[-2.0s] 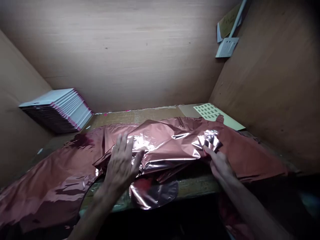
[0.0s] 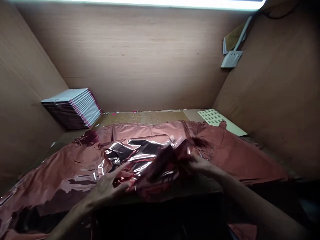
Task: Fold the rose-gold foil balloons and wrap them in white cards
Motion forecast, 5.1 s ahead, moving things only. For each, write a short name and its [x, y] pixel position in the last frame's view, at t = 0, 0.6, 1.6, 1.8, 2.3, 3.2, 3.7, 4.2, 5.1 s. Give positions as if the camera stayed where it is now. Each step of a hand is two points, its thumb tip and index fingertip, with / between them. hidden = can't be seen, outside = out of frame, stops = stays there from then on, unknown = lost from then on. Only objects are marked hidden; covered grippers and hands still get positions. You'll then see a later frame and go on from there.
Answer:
rose-gold foil balloon: [153, 163] [149, 156] [154, 154] [152, 152] [154, 151] [152, 158] [151, 157] [165, 169] [163, 167]
left hand: [130, 185]/[133, 167] [132, 166]/[130, 162] [141, 156]/[136, 159] [138, 149]/[130, 151] [146, 141]/[138, 136] [136, 141]/[134, 137] [130, 141]/[124, 144] [158, 178]/[154, 151] [158, 176]/[154, 172]

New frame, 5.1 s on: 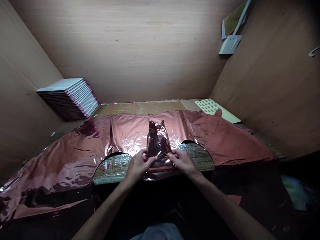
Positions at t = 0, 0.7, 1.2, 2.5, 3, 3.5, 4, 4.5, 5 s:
rose-gold foil balloon: [158, 150] [172, 154] [173, 144] hidden hidden outside [162, 189] [161, 196] [158, 173]
white printed card sleeve: hidden hidden hidden hidden hidden [71, 196] [139, 157] [139, 154] [140, 133]
left hand: [154, 157]/[150, 155] [166, 187]/[179, 167] [166, 146]/[165, 145] [44, 211]/[46, 204] unknown
right hand: [168, 154]/[170, 159] [179, 186]/[178, 165] [178, 146]/[179, 147] unknown

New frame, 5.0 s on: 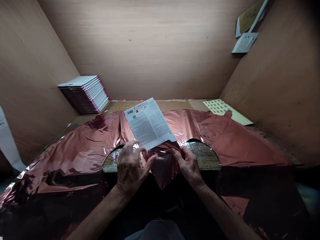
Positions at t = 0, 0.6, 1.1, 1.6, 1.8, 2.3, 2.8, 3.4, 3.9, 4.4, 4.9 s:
rose-gold foil balloon: [163, 165] [161, 174] [148, 171] hidden hidden hidden hidden hidden hidden hidden hidden
white printed card sleeve: [149, 125] [141, 131] [144, 137] [147, 141] [152, 147] [160, 154] [159, 155] [162, 150] [162, 149] [163, 143] [155, 159]
left hand: [151, 155]/[146, 152] [144, 155]/[152, 149] unknown
right hand: [173, 150]/[173, 153] [169, 182]/[159, 173] [149, 172]/[141, 162] unknown

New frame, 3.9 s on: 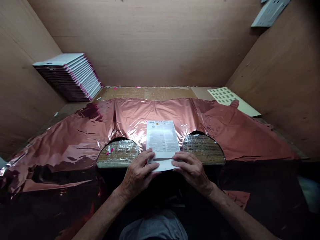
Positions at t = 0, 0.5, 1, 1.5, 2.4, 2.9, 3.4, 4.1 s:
white printed card sleeve: [162, 143] [164, 137] [155, 155] [151, 155] [66, 62] [48, 42] [32, 44] hidden
left hand: [157, 169]/[158, 166] [158, 155]/[152, 151] [159, 176]/[157, 170] [153, 170]/[152, 168] [57, 75]/[55, 80] [36, 54]/[29, 53] outside unknown
right hand: [176, 166]/[172, 164] [165, 170]/[164, 154] [165, 179]/[162, 175] [175, 174]/[174, 178] unknown

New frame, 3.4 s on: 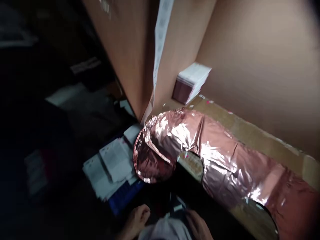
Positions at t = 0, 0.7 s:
left hand: [152, 216]/[154, 216] [121, 236]/[124, 237]

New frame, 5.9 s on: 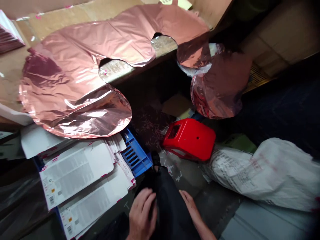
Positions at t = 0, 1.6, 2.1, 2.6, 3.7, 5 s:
black slipper: hidden hidden [161, 164] [165, 155] stops

